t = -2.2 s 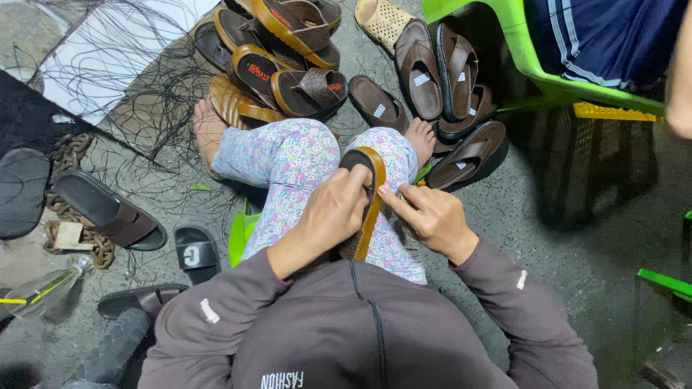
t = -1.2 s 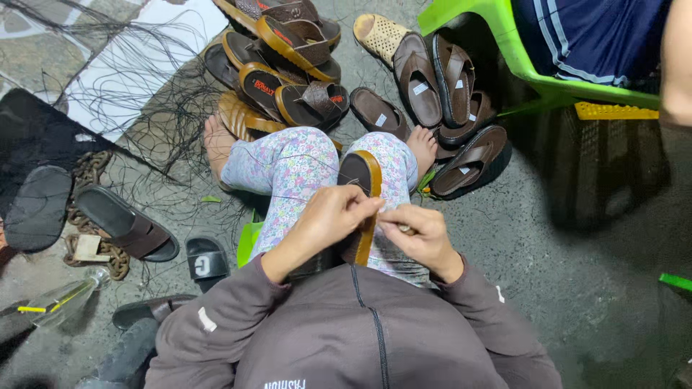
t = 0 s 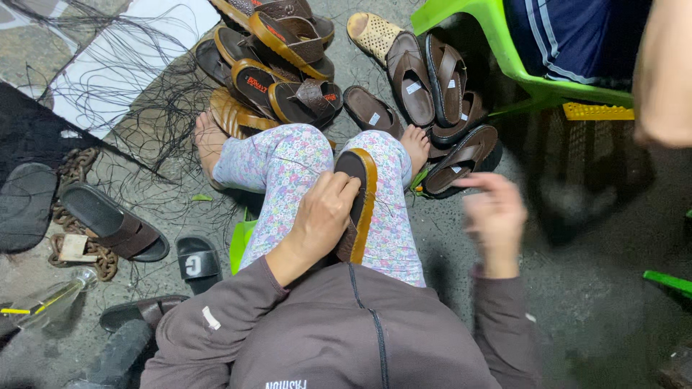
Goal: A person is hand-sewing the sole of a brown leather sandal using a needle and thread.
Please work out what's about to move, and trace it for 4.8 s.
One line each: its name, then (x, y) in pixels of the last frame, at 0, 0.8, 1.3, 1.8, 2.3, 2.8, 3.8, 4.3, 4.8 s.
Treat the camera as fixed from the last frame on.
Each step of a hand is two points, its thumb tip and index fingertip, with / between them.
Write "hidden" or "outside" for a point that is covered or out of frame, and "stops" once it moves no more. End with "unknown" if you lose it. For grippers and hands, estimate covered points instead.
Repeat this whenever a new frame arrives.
brown leather sandal with tan sole: (356, 207) (345, 203) (345, 203) (343, 205) (346, 206) (345, 199) (351, 205) stops
wooden-handled sewing awl: (476, 205) (400, 192) (426, 195) (402, 198) (397, 193) (395, 187) stops
black sewing thread: (405, 189) (382, 157) (392, 206) (294, 184) (350, 190) (351, 187) hidden hidden (330, 182)
left hand: (351, 191)/(357, 187) (379, 97)/(389, 104) (374, 202)/(374, 206) (84, 155)/(83, 167) (359, 171)/(362, 146) (372, 169)/(371, 151) (360, 212)/(355, 213) (357, 191)/(360, 182) (290, 169)/(285, 161)
right hand: (472, 204)/(473, 188) (374, 203)/(376, 199) (404, 201)/(400, 200) (400, 209)/(378, 193) (398, 206)/(377, 188) (397, 196)/(374, 184) (388, 199)/(377, 190) stops

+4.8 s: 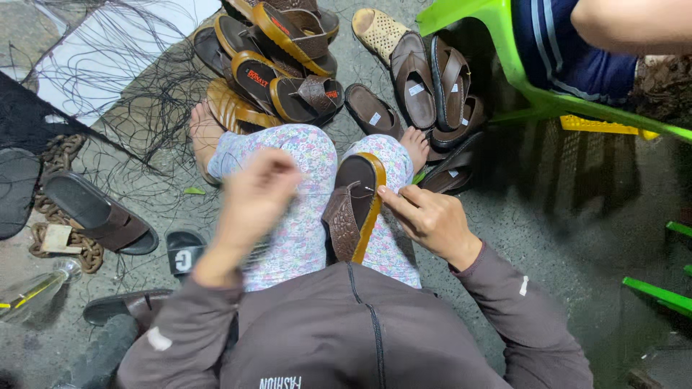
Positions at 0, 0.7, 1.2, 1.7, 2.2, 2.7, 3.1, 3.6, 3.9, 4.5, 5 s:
wooden-handled sewing awl: (396, 196) (395, 196) (395, 194) (453, 226) (402, 238) (388, 214) (622, 265) (402, 205) (410, 196) (410, 190) (405, 197)
black sewing thread: (335, 188) (290, 190) (291, 189) (398, 202) (381, 221) (366, 202) (405, 202) (379, 193) (383, 180) (384, 152) (309, 178)
left hand: (294, 173)/(290, 165) (366, 213)/(364, 212) (360, 202)/(365, 187) (348, 177)/(360, 179) (379, 210)/(368, 217) (358, 204)/(359, 209) (359, 190)/(365, 182) (355, 196)/(363, 195) (342, 170)/(346, 173) (381, 94)/(389, 102) (172, 124)/(170, 132)
right hand: (395, 205)/(381, 192) (395, 205)/(379, 192) (394, 204)/(382, 192) (431, 227)/(418, 200) (378, 232)/(377, 231) (390, 219)/(384, 211) (647, 252)/(645, 246) (383, 206)/(388, 186) (391, 194)/(390, 191) (384, 198)/(384, 197) (405, 206)/(385, 186)

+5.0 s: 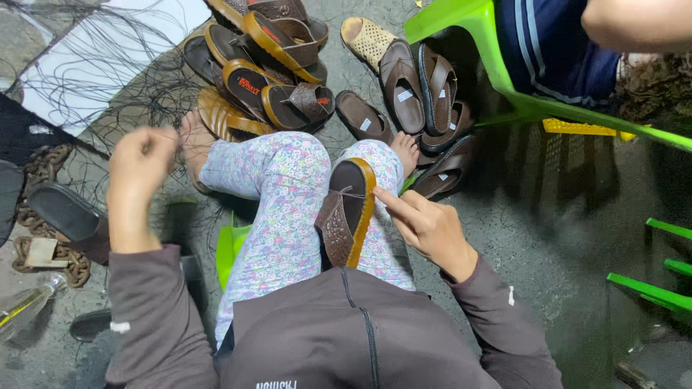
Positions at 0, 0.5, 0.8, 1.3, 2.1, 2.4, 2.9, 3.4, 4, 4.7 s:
wooden-handled sewing awl: (398, 201) (400, 197) (402, 196) (395, 191) (396, 195) (396, 196) (443, 203) (409, 225) (386, 212) (527, 224)
black sewing thread: (303, 184) (354, 194) (355, 193) hidden hidden hidden (395, 194) (381, 212) (367, 207) (410, 197)
left hand: (165, 133)/(162, 141) (361, 173)/(365, 155) (371, 173)/(373, 160) (372, 173)/(371, 161) (364, 214)/(367, 214) (356, 198)/(366, 187) (360, 182)/(362, 177) (371, 207)/(366, 213) (355, 204)/(357, 208) (355, 196)/(362, 184)
right hand: (398, 209)/(379, 190) (402, 209)/(380, 192) (408, 209)/(382, 191) (394, 201)/(375, 188) (397, 200)/(379, 189) (398, 201)/(378, 189) (443, 215)/(420, 197) (383, 221)/(382, 218) (388, 218)/(383, 211) (549, 205)/(545, 195)

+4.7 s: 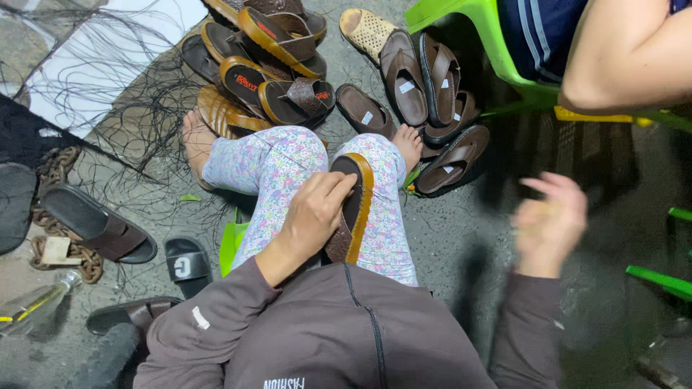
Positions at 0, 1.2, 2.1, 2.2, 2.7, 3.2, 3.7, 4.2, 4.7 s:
wooden-handled sewing awl: (530, 214) (396, 186) (392, 185) (392, 183) (396, 181) (386, 177) (386, 181) (388, 182) (442, 203)
black sewing thread: (405, 189) (372, 134) (309, 179) (335, 180) (338, 184) (342, 187) (345, 191) (364, 188) (385, 185)
left hand: (346, 189)/(353, 177) (366, 72)/(374, 82) (260, 142)/(259, 135) (321, 156)/(325, 145) (360, 164)/(364, 151) (361, 164)/(363, 151) (340, 205)/(340, 209) (355, 189)/(353, 174) (342, 165)/(346, 161)
right hand: (552, 194)/(549, 183) (376, 195)/(370, 192) (392, 193)/(370, 180) (394, 192)/(371, 180) (403, 189)/(375, 175) (384, 188)/(368, 174) (383, 186)/(368, 177) (391, 189)/(371, 177) (422, 208)/(409, 181)

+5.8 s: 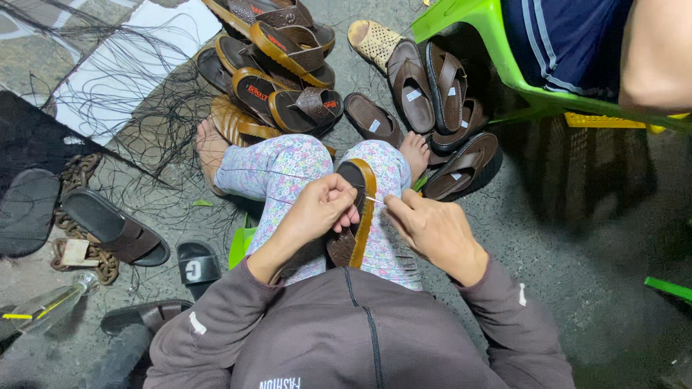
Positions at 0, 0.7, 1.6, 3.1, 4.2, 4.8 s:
brown leather sandal with tan sole: (353, 214) (356, 213) (349, 213) (349, 213) (331, 189) (276, 47)
wooden-handled sewing awl: (387, 205) (538, 215) (405, 179) (408, 234) (383, 228) (414, 182)
black sewing thread: (365, 199) (409, 186) (360, 189) hidden hidden hidden
left hand: (355, 194)/(356, 200) (356, 192)/(361, 175) (341, 217)/(348, 221) (61, 124)/(70, 126) (320, 157)/(321, 124) (192, 23)/(194, 31)
right hand: (389, 212)/(389, 207) (559, 192)/(569, 180) (385, 189)/(383, 186) (384, 231)/(386, 213) (352, 228)/(377, 181) (389, 169)/(402, 143)

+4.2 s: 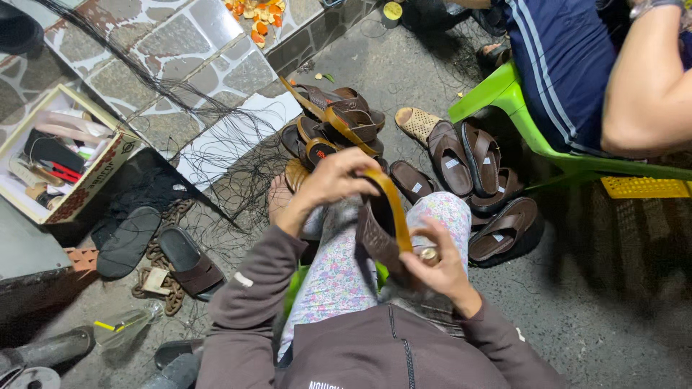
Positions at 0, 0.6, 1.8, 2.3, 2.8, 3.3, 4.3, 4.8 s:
brown leather sandal with tan sole: (383, 221) (345, 120) (348, 139) stops
brown leather sandal with tan sole: (324, 103) (324, 103) (323, 98) (323, 108) (346, 80) (350, 74) (361, 97) (415, 238)
wooden-handled sewing awl: (428, 255) (455, 216) (463, 238) (457, 239) (451, 240) (440, 220) (480, 233) (462, 244)
left hand: (377, 190)/(380, 166) (291, 105)/(290, 111) (336, 103)/(342, 95) (337, 113)/(337, 110) (336, 83)/(336, 79) (335, 75)/(340, 71) (350, 122)/(358, 111) (398, 275)/(391, 241)
right hand: (400, 255)/(423, 213) (433, 205)/(443, 185) (441, 235)/(443, 220) (473, 146)/(475, 148) (431, 239)/(428, 230) (418, 220)/(419, 206) (453, 215)/(458, 202) (438, 234)/(457, 207)

